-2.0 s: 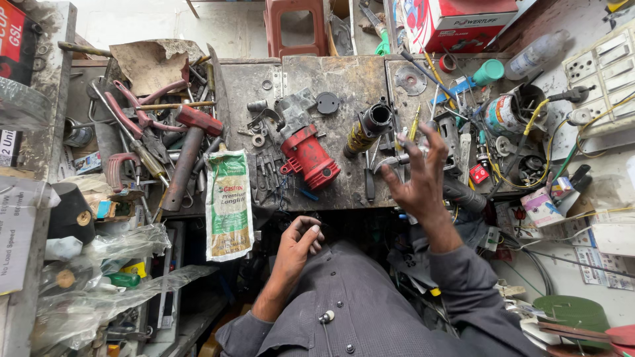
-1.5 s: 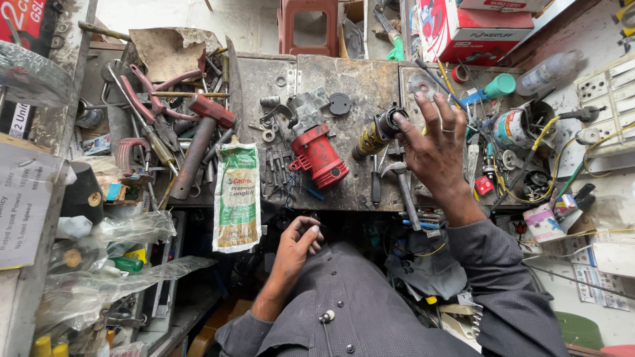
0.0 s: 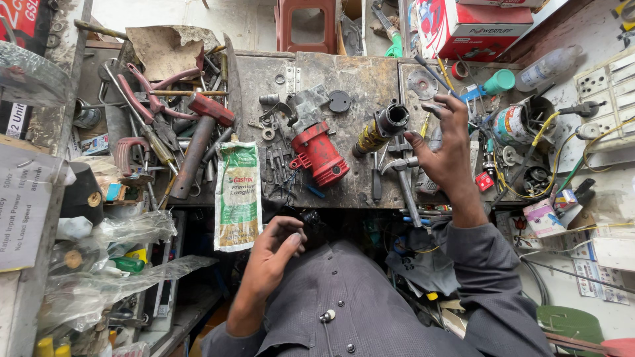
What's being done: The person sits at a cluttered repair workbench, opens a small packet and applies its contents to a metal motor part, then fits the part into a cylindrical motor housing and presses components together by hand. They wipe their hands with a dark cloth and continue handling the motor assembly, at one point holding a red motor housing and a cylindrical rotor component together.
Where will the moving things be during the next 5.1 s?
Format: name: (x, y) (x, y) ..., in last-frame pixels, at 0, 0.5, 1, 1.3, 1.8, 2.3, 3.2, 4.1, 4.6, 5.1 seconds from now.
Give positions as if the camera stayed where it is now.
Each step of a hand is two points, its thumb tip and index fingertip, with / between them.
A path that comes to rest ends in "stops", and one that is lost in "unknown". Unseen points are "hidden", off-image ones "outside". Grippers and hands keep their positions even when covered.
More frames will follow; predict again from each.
green and white Castrol grease pouch: (238, 196) (239, 190) (317, 214) (335, 205) (343, 207) (331, 221) (364, 196) (379, 195) (369, 208) (374, 211)
left hand: (297, 236)/(302, 226) (244, 210)/(213, 199) (291, 231)/(288, 229) (316, 233)/(321, 220) (317, 223)/(322, 223) (311, 237)/(313, 246) (316, 227)/(327, 215) (323, 235)/(333, 225) (321, 241)/(331, 232) (325, 241)/(335, 234)
right hand: (404, 134)/(426, 106) (362, 201)/(366, 186) (322, 226)/(317, 189) (328, 206)/(327, 193) (344, 197)/(347, 186) (367, 186)/(383, 162) (320, 223)/(334, 186) (350, 203)/(368, 176) (377, 187)/(384, 175) (400, 179)/(416, 161)

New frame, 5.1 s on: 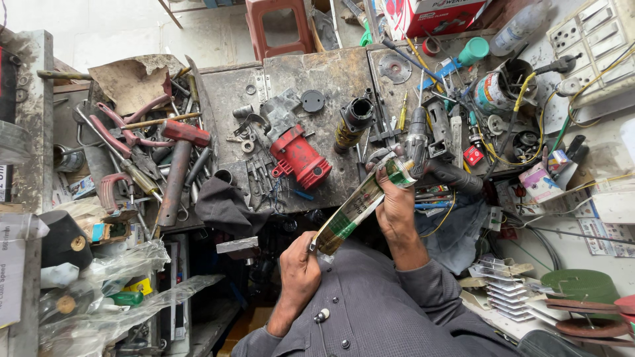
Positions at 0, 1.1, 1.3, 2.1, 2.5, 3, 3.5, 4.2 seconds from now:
green and white Castrol grease pouch: (359, 206) (325, 216) (326, 221) (328, 219) (319, 227) (316, 229) (306, 239) (302, 232)
left hand: (312, 246)/(322, 237) (313, 210)/(311, 188) (315, 207)/(322, 193) (317, 213)/(322, 202) (312, 203)/(314, 199) (307, 202)/(306, 202) (296, 211)/(295, 210) (291, 206)/(292, 204)
right hand: (381, 170)/(394, 149) (334, 199)/(351, 159) (337, 202)/(353, 161) (328, 206)/(336, 169) (339, 203)/(330, 176) (373, 165)/(376, 136) (377, 119)/(365, 107) (362, 136)/(379, 100)

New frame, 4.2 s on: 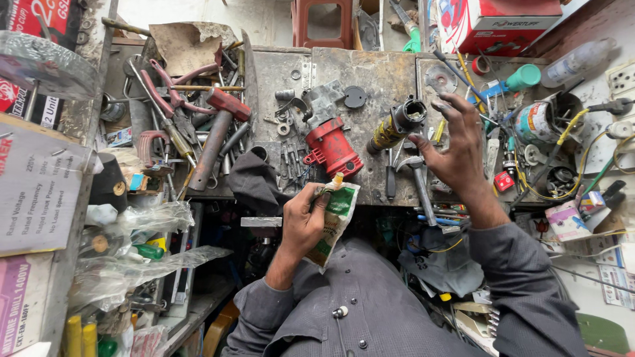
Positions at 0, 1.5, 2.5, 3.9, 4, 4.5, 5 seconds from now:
green and white Castrol grease pouch: (332, 220) (361, 219) (418, 213) (419, 204) (411, 210) (409, 231) (419, 234)
left hand: (326, 193)/(327, 191) (355, 205)/(360, 205) (398, 236)/(403, 227) (404, 209)/(402, 182) (406, 192)/(414, 175) (420, 218)/(424, 200) (417, 230)/(432, 216)
right hand: (410, 137)/(437, 105) (367, 203)/(386, 185) (444, 192)/(457, 178) (442, 196)/(475, 174) (427, 201)/(457, 176) (431, 212)/(445, 182) (425, 221)/(411, 197)

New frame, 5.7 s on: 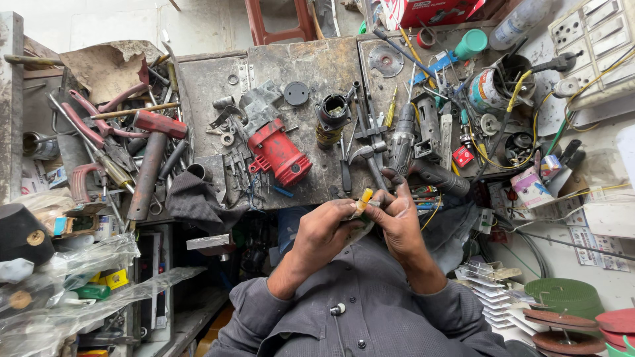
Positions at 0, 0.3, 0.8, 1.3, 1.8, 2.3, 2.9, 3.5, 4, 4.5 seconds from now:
green and white Castrol grease pouch: (355, 228) (353, 228) (324, 248) (319, 248) (306, 243) (153, 203) (145, 204) (131, 206) (131, 206) (149, 189)
left hand: (359, 223)/(354, 207) (343, 221)/(351, 214) (338, 215)/(338, 208) (336, 212)/(334, 208) (320, 205)/(318, 196) (146, 156)/(140, 140) (140, 173)/(120, 149) (205, 219)/(191, 194) (193, 216)/(178, 192) (165, 205)/(133, 184)
right hand: (366, 208)/(380, 171) (363, 215)/(356, 187) (361, 216)/(346, 195) (360, 216)/(349, 195) (376, 210)/(364, 190) (394, 193)/(387, 172) (385, 170)/(388, 141) (358, 117)/(339, 102) (344, 126)/(352, 101) (405, 165)/(420, 150)

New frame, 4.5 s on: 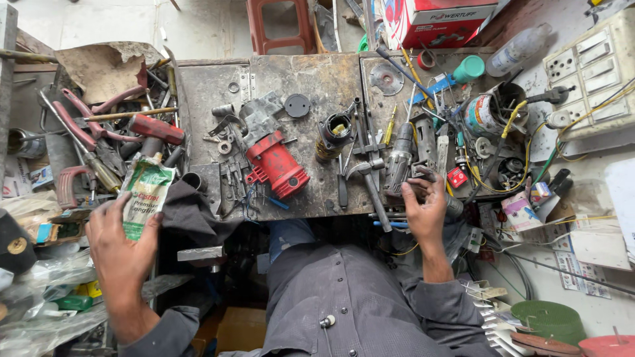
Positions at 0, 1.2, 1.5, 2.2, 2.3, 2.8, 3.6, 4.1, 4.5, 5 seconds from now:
green and white Castrol grease pouch: (143, 198) (305, 245) (309, 234) (309, 258) (311, 257) (306, 264) (312, 277) (314, 267) (313, 266) (315, 261)
left hand: (158, 215)/(126, 192) (296, 243)/(295, 234) (306, 235)/(309, 218) (309, 259)/(315, 255) (311, 254)/(317, 253) (310, 227)/(313, 210) (322, 273)/(327, 255) (315, 252)/(316, 241) (313, 243)/(317, 236) (315, 242)/(318, 232)
right hand: (403, 185)/(418, 170) (315, 219)/(324, 188) (317, 222)/(327, 194) (340, 221)/(362, 184) (339, 220)/(358, 183) (329, 226)/(343, 190) (335, 260)/(306, 232) (327, 247)/(324, 227) (327, 246)/(327, 227) (328, 242)/(330, 222)

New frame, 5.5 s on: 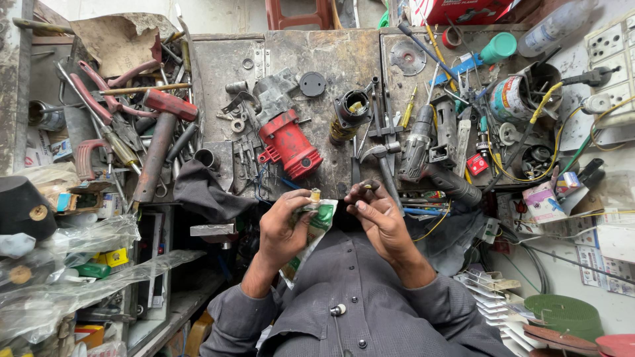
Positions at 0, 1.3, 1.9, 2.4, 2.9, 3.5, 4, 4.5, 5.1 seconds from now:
green and white Castrol grease pouch: (309, 235) (299, 212) (303, 208) (290, 216) (289, 210) (290, 229) (291, 234) stops
thin metal rod: (363, 141) (363, 141) (342, 208) (346, 212) (348, 215) (353, 198) (351, 201) (352, 201) (355, 197)
left hand: (313, 211)/(310, 199) (302, 209)/(297, 200) (307, 205)/(308, 196) (309, 209)/(314, 203) (313, 218)/(321, 206) (327, 212)/(325, 193) (346, 202)/(345, 197) stops
right hand: (360, 205)/(361, 188) (391, 141)/(412, 123) (365, 219)/(386, 197) (363, 220)/(381, 204) (367, 221)/(372, 199) (364, 204)/(365, 187) (370, 200)/(362, 175) (392, 201)/(361, 183) (396, 197)/(360, 182)

